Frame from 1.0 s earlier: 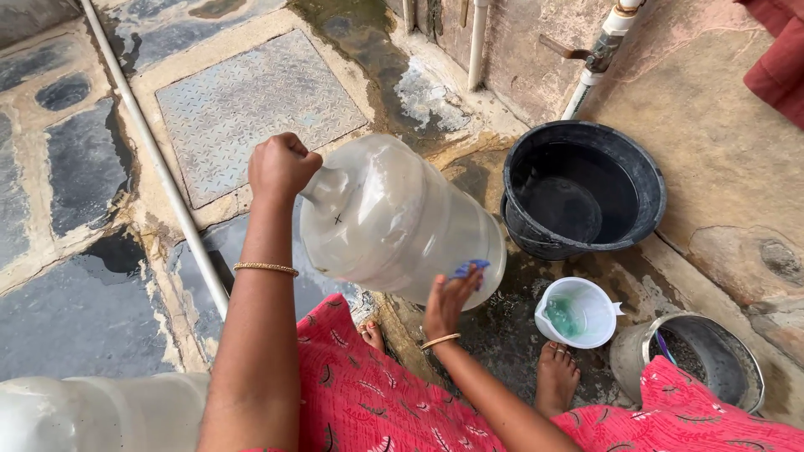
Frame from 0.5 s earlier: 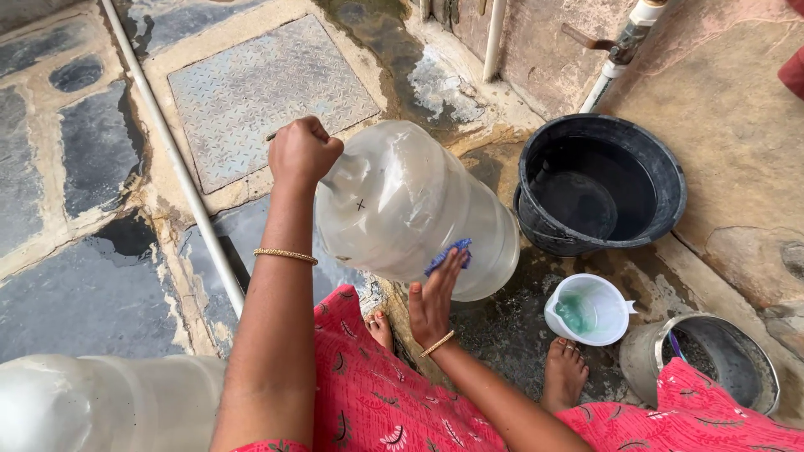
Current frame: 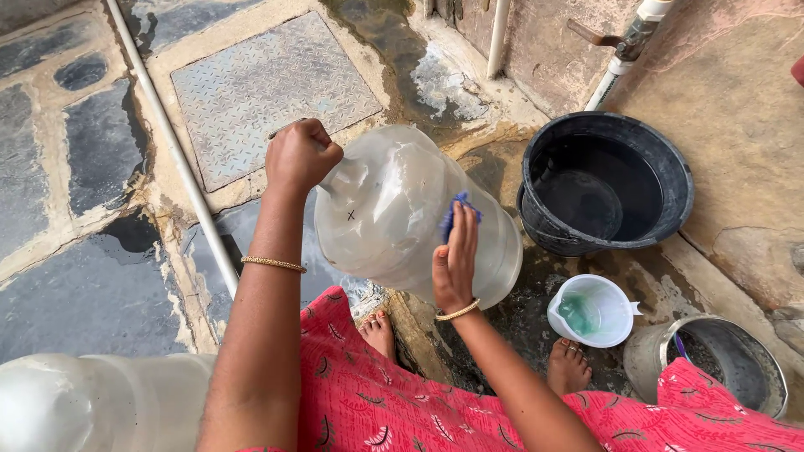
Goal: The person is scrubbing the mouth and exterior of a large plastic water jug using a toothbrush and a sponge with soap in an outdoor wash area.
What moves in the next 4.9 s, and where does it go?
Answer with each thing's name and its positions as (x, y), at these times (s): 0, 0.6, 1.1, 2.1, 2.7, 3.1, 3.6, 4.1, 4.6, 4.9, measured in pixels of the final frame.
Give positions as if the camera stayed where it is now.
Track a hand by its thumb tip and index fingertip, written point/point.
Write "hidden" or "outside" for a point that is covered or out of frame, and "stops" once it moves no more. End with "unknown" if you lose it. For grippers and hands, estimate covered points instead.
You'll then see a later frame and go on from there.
blue scrubbing sponge: (457, 215) (479, 193) (464, 210) (433, 242) (440, 251) (460, 253) (473, 234) (508, 231) (514, 281) (517, 264)
left hand: (327, 150)/(324, 149) (356, 144)/(349, 143) (350, 146)/(326, 150) (354, 144)/(340, 137) (363, 153)/(350, 145) (346, 151)/(332, 146) (337, 149)/(326, 142) (334, 149)/(322, 144) (336, 148)/(323, 142) (326, 150)/(298, 152)
right hand: (443, 246)/(465, 203) (472, 222)/(481, 180) (527, 250)/(511, 265) (420, 261)/(434, 239) (429, 270)/(445, 244) (438, 272)/(476, 241) (453, 248)/(488, 219) (506, 240)/(514, 226) (526, 259)/(523, 247) (534, 243)/(506, 246)

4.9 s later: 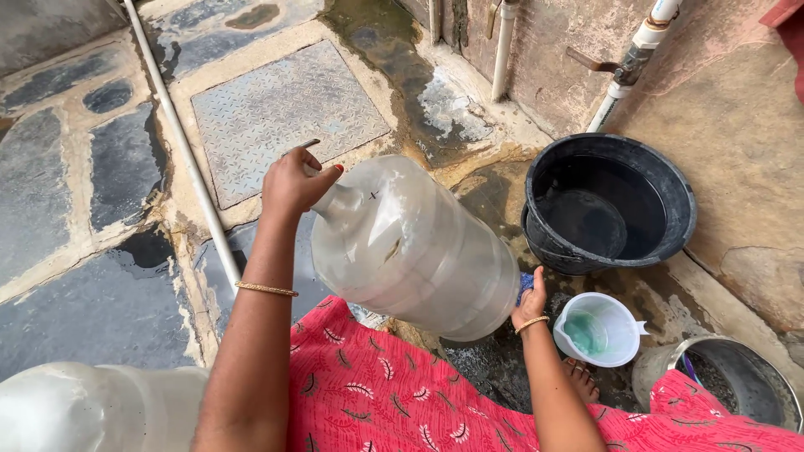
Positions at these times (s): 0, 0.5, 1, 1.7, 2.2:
large clear plastic water jug: (412, 247) (424, 238) (431, 236) (425, 236) (417, 245)
blue scrubbing sponge: (525, 288) (419, 247) (482, 217) (462, 273) (453, 261)
left hand: (338, 173)/(311, 175) (358, 176)/(330, 164) (389, 169)/(363, 153) (376, 168)/(357, 152) (362, 175)/(341, 161)
right hand: (543, 266)/(514, 269) (393, 301)/(421, 231) (466, 241)/(493, 201) (425, 296)/(474, 261) (436, 283)/(473, 245)

